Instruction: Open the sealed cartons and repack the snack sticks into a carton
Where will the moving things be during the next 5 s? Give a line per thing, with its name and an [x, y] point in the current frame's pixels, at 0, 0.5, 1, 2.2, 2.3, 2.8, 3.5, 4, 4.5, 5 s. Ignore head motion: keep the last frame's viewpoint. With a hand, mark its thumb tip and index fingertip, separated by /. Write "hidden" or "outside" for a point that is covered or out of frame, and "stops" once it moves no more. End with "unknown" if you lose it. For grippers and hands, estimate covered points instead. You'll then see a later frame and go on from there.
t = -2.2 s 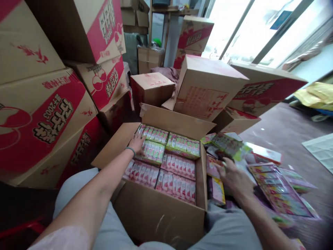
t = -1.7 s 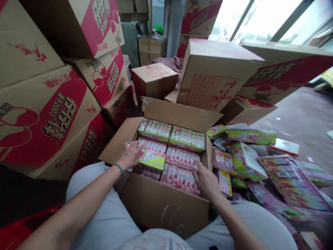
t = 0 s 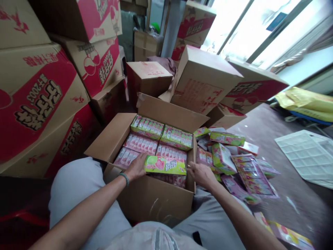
green snack stick box: [165, 165] [181, 149] [203, 136] stops
green snack stick box: [177, 138] [177, 138] [177, 138] [173, 153] [169, 161] [155, 165] [162, 169] [167, 169] [173, 173] [164, 166]
small metal knife: [188, 167] hidden hidden [178, 144] [176, 153] [169, 168] [162, 164] [179, 172] [195, 179] [179, 165]
left hand: [150, 169]/[151, 157] [146, 166]/[147, 153] [150, 167]/[149, 158] [162, 153]/[157, 143] [162, 156]/[159, 140] [146, 164]/[147, 146] [150, 177]/[152, 157] [152, 174]/[151, 161] [154, 175]/[155, 161] [156, 172]/[157, 153]
right hand: [187, 170]/[187, 167] [201, 156]/[205, 153] [195, 146]/[197, 138] [174, 146]/[178, 146] [172, 155]/[175, 153] [169, 166]/[168, 167] [164, 167]/[164, 167] [154, 167]/[155, 169] [198, 181]/[201, 185] [181, 178]/[183, 166]

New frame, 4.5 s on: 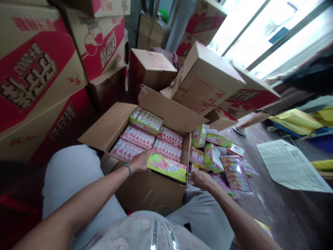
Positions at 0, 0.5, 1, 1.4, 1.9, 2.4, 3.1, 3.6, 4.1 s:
green snack stick box: [167, 167] [160, 160] [209, 144] stops
green snack stick box: [146, 120] [146, 120] [149, 121] [147, 124] [144, 124] [147, 131] [165, 155] stops
small metal knife: [188, 174] [175, 161] [186, 154] [194, 149] [190, 150] [191, 150] hidden hidden [186, 161]
left hand: [151, 169]/[153, 155] [153, 166]/[155, 147] [148, 115]/[142, 110] [147, 123]/[143, 112] [142, 139]/[139, 127] [141, 139]/[147, 120] [148, 158]/[151, 142] [149, 155]/[150, 145] [149, 155]/[150, 145]
right hand: [192, 177]/[193, 181] [176, 173]/[178, 162] [209, 150]/[210, 152] [190, 147]/[191, 146] [188, 149]/[187, 147] [189, 148]/[188, 147] [167, 156]/[165, 157] [158, 154]/[157, 154] [188, 161]/[188, 163]

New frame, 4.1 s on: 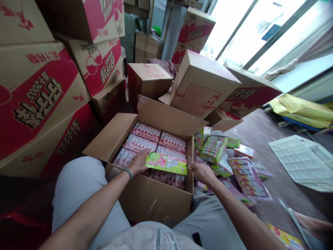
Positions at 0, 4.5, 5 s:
green snack stick box: [166, 164] [232, 155] [232, 155]
small metal knife: [189, 166] [214, 149] [216, 149]
right hand: [191, 166]/[192, 169] [214, 149]/[211, 151] [217, 149]/[214, 150]

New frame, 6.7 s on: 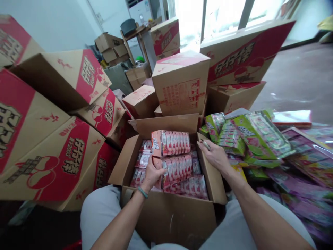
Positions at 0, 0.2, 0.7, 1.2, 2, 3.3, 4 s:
pink and orange snack stick box: [171, 143] [171, 154] [163, 176] [171, 175] [166, 166] [235, 104] [235, 104]
pink and orange snack stick box: [177, 169] [177, 164] [178, 152] [178, 152] [178, 152] [182, 163] [171, 172]
small metal knife: [206, 145] [179, 146] hidden hidden [206, 172] [200, 165] hidden
left hand: [165, 167]/[156, 153] [159, 180]/[154, 158] [147, 192]/[145, 173] [150, 184]/[148, 172] [149, 177]/[147, 161] [181, 163]/[179, 152] [159, 186]/[155, 168]
right hand: [199, 144]/[198, 142] [177, 144]/[178, 135] [168, 160]/[169, 158] [154, 185]/[154, 182] [210, 175]/[211, 179] [201, 164]/[203, 168] [176, 177]/[176, 178]

